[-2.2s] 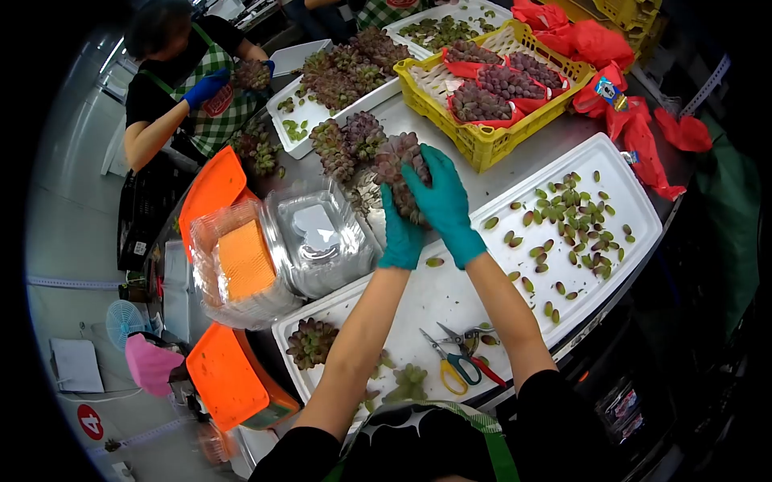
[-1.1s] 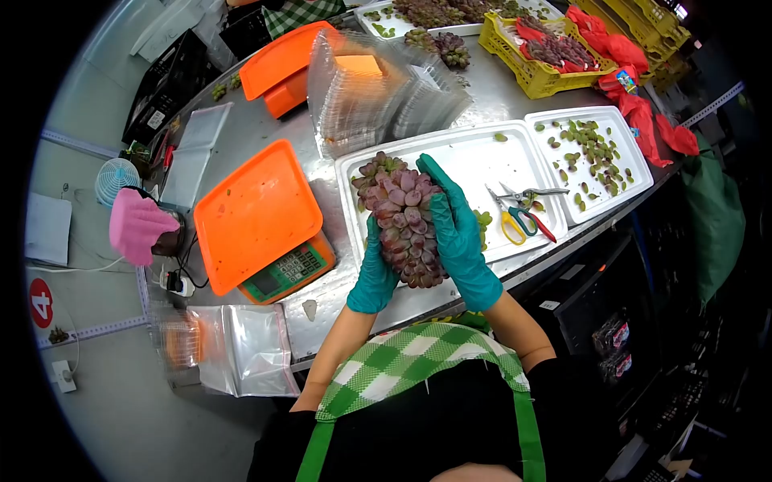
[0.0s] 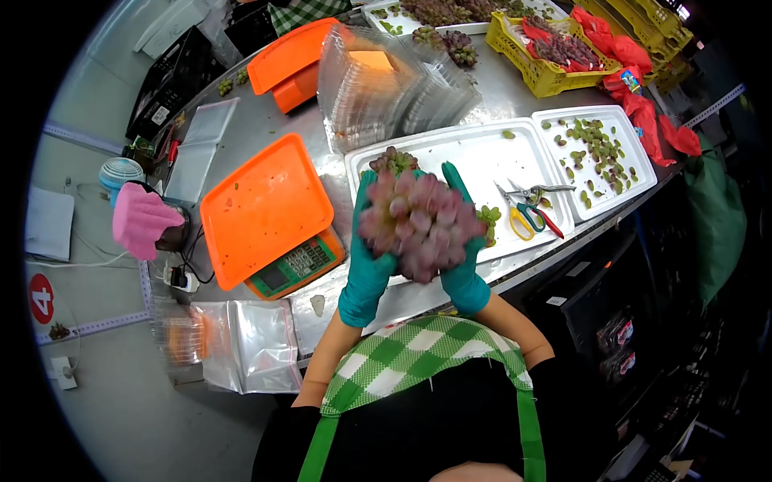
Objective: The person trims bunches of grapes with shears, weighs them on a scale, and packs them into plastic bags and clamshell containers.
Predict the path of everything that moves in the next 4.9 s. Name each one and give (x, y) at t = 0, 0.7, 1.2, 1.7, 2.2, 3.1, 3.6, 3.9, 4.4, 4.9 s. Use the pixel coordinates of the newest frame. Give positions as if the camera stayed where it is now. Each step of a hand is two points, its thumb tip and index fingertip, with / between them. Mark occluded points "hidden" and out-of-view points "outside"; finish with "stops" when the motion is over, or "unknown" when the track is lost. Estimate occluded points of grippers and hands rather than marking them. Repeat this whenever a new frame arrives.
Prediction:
large purple grape bunch: (420, 224) (389, 231) (373, 232) (359, 234) (357, 231) (371, 248) hidden hidden hidden hidden
red-handled pruning shears: (534, 199) (534, 199) (534, 199) (542, 201) (537, 185) (444, 246) (423, 251) (423, 252) (422, 256) (447, 243)
left hand: (405, 243)/(370, 187) (340, 221)/(380, 198) unknown
right hand: (474, 219)/(448, 173) (429, 191)/(395, 198) (544, 222)/(549, 174) (548, 229)/(554, 188) (540, 212)/(540, 184) (467, 267)/(477, 241) (461, 274)/(471, 248) (455, 276)/(464, 249) (454, 276)/(464, 247) (474, 256)/(486, 233)

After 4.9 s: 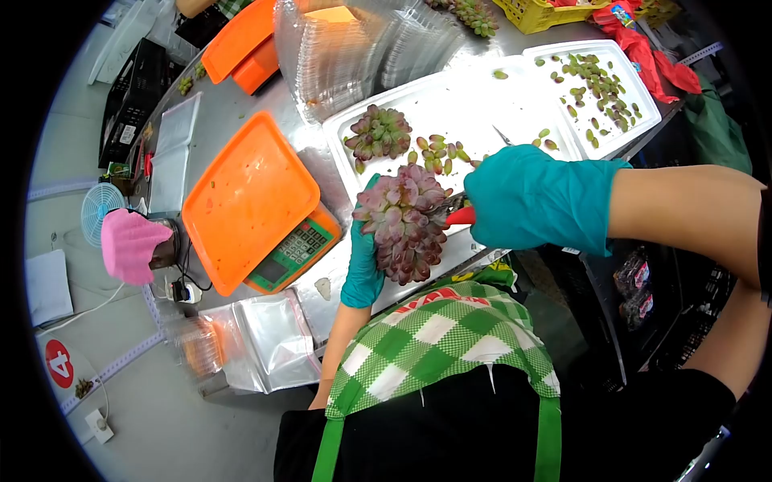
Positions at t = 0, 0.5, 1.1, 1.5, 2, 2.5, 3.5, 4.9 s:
large purple grape bunch: hidden (438, 203) (445, 202) (463, 211) (454, 209) (374, 201) (356, 204) (373, 208)
red-handled pruning shears: (452, 210) (493, 190) (497, 187) (500, 176) (491, 213) (500, 185) (436, 198) (408, 189)
right hand: (488, 225)/(498, 195) (511, 210)/(516, 192) (513, 201)/(518, 195) (519, 195)/(520, 191) (482, 233)/(485, 212) (467, 248)/(454, 182) (490, 210)/(455, 153) (459, 201)/(449, 164)

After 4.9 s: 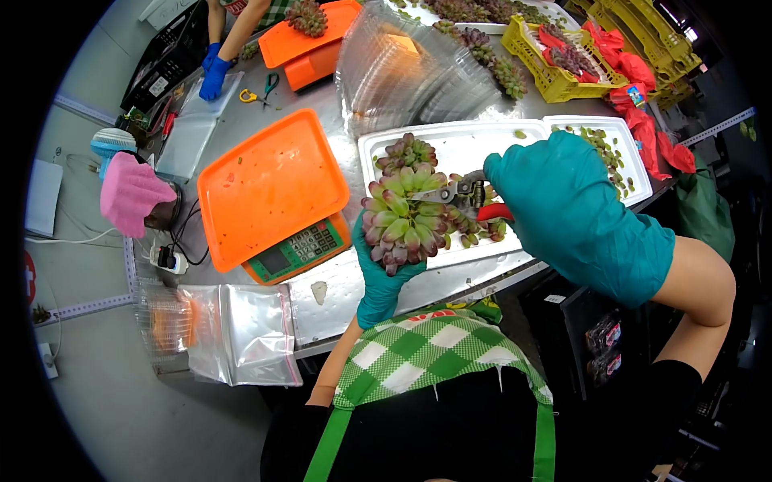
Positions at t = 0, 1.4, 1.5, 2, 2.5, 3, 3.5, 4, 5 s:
large purple grape bunch: (405, 218) (409, 216) (409, 216) (409, 202) (430, 222) (399, 233) (387, 232) (396, 237) (397, 241)
red-handled pruning shears: (470, 195) (480, 219) (482, 220) (485, 187) (471, 185) (490, 216) (499, 225) (494, 230) (489, 231)
left hand: (430, 256)/(375, 211) (429, 256)/(377, 211) (432, 256)/(379, 211) (424, 249)/(372, 199) (390, 215)/(387, 193) (359, 227)/(398, 204) (348, 247)/(366, 226) (356, 246)/(376, 229) (355, 250)/(382, 237)
right hand: (507, 212)/(509, 182) (507, 247)/(527, 225) (508, 251)/(530, 225) (468, 202)/(454, 196) (474, 208)/(447, 203) (495, 245)/(498, 194) (529, 244)/(520, 200) (524, 248)/(513, 199) (519, 250)/(508, 201)

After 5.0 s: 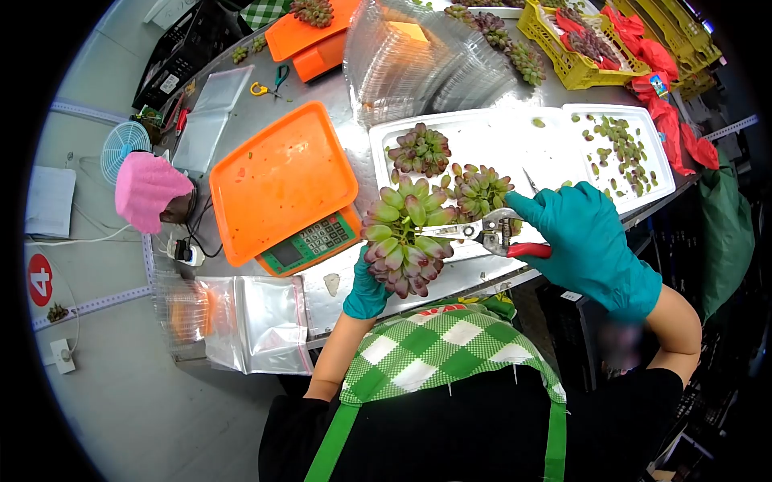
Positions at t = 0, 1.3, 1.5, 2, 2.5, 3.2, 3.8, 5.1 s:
large purple grape bunch: (408, 235) (415, 228) (417, 227) (409, 228) (402, 229) (405, 227) (413, 229) (409, 219)
red-handled pruning shears: (496, 233) (483, 231) (480, 231) (474, 237) (473, 234) (465, 231) (473, 237) (509, 216)
left hand: (365, 244)/(393, 231) (380, 244)/(393, 223) (388, 248)/(393, 216) (375, 251)/(385, 226) (366, 251)/(389, 229) (374, 250)/(383, 226) (378, 252)/(389, 227) (387, 232)/(383, 203)
right hand: (528, 254)/(517, 201) (512, 256)/(509, 198) (512, 249)/(510, 190) (528, 237)/(506, 197) (536, 238)/(508, 198) (524, 233)/(501, 194) (527, 239)/(508, 200) (499, 238)/(519, 209)

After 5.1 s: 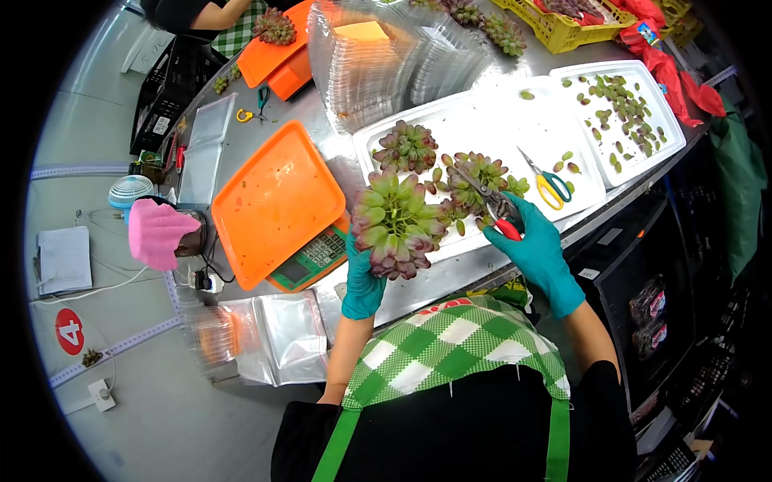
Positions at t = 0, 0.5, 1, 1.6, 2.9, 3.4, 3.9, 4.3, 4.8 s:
large purple grape bunch: (397, 223) (344, 209) (259, 207) stops
red-handled pruning shears: (497, 206) (502, 204) (497, 205) (496, 204) (543, 167) (546, 178) stops
left hand: (370, 243)/(368, 212) (311, 220)/(334, 189) (241, 219)/(240, 203) (219, 219)/(220, 208) (286, 297)/(301, 297) (295, 355)/(308, 353) (297, 384)/(307, 382) (289, 376)/(298, 374) (295, 385)/(304, 383)
right hand: (487, 232)/(508, 196) (493, 228)/(515, 198) (489, 233)/(510, 202) (485, 230)/(503, 202) (537, 181)/(560, 161) (276, 294)/(257, 281) (207, 361)/(193, 355) (203, 349)/(201, 342) (304, 359)/(294, 352)

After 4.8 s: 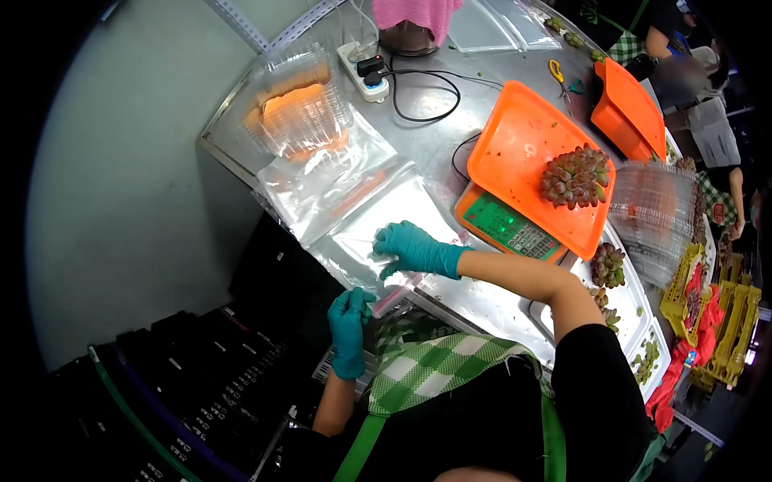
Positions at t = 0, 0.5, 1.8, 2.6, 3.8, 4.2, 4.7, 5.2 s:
clear plastic zip bag: (365, 239) (370, 248) (660, 314) (722, 292) (719, 275) (715, 254) (666, 182) (537, 58)
left hand: (356, 290)/(370, 300) (399, 311)/(376, 284) (618, 369)/(650, 359) (631, 359)/(653, 369) (658, 315)/(663, 288) (646, 291)/(652, 266) (613, 145)/(606, 122) (571, 122)/(578, 120)
right hand: (384, 273)/(380, 254) (386, 238)/(385, 230) (700, 307)/(697, 286) (734, 320)/(743, 309) (702, 321)/(746, 316) unknown

